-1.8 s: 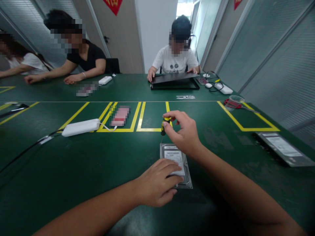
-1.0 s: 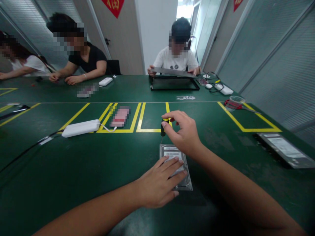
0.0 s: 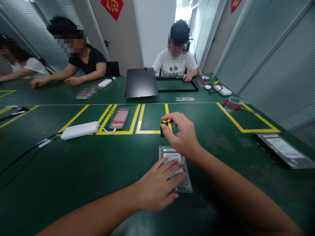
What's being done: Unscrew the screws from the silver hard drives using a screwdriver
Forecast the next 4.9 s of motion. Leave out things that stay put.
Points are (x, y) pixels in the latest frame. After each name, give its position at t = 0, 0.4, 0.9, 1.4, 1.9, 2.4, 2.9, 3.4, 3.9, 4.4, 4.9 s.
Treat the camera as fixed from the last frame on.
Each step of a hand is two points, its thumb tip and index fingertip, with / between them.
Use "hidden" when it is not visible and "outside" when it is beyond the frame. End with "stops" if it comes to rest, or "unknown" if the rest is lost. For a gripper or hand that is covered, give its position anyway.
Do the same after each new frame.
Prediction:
left hand: (178, 199)/(186, 175) (177, 198)/(187, 175) (177, 198)/(186, 175) (176, 190)/(179, 175) (160, 152)/(158, 147) stops
right hand: (164, 126)/(162, 121) (166, 125)/(161, 122) (165, 125)/(159, 122) (164, 125)/(158, 123) (162, 126)/(159, 124) (161, 127)/(160, 124) (163, 126)/(158, 123) (163, 126)/(156, 125) (161, 127)/(157, 125) (162, 126)/(159, 122) (164, 126)/(161, 122)

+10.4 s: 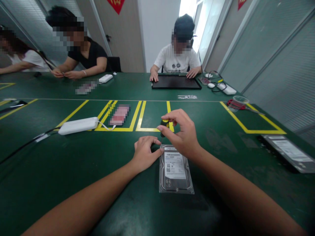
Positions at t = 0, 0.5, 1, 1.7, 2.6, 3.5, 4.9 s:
right hand: (160, 126)/(162, 120) (167, 124)/(161, 118) (164, 125)/(162, 120) (169, 122)/(161, 118) (165, 124)/(162, 119) (163, 126)/(160, 120) (161, 126)/(161, 121)

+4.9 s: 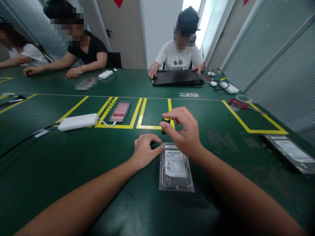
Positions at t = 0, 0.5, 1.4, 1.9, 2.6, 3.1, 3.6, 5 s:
right hand: (163, 123)/(163, 118) (165, 122)/(164, 118) (162, 123)/(163, 118) (170, 121)/(164, 115) (167, 121)/(164, 115) (165, 123)/(163, 115) (163, 123)/(163, 112) (166, 121)/(166, 114)

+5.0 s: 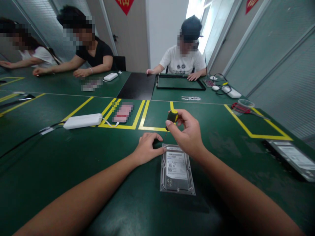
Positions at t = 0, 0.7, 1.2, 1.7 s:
black and yellow screwdriver: (169, 125) (184, 117) (207, 132) (204, 147)
right hand: (169, 122)/(170, 115) (180, 120)/(183, 112) (204, 135)/(209, 127) (202, 149)/(199, 144)

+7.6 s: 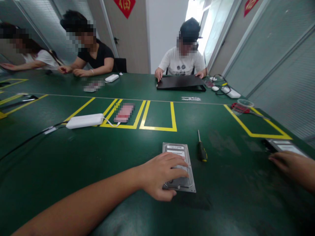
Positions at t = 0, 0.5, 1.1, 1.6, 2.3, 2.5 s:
left hand: (173, 194)/(189, 178) (173, 194)/(189, 178) (173, 193)/(189, 178) (172, 194)/(189, 178) (171, 159)/(169, 157) (172, 158)/(168, 154)
right hand: (271, 160)/(269, 160) (267, 156)/(268, 159) (267, 155)/(263, 154) (244, 145)/(240, 145) (182, 145)/(182, 148) (177, 149)/(179, 151)

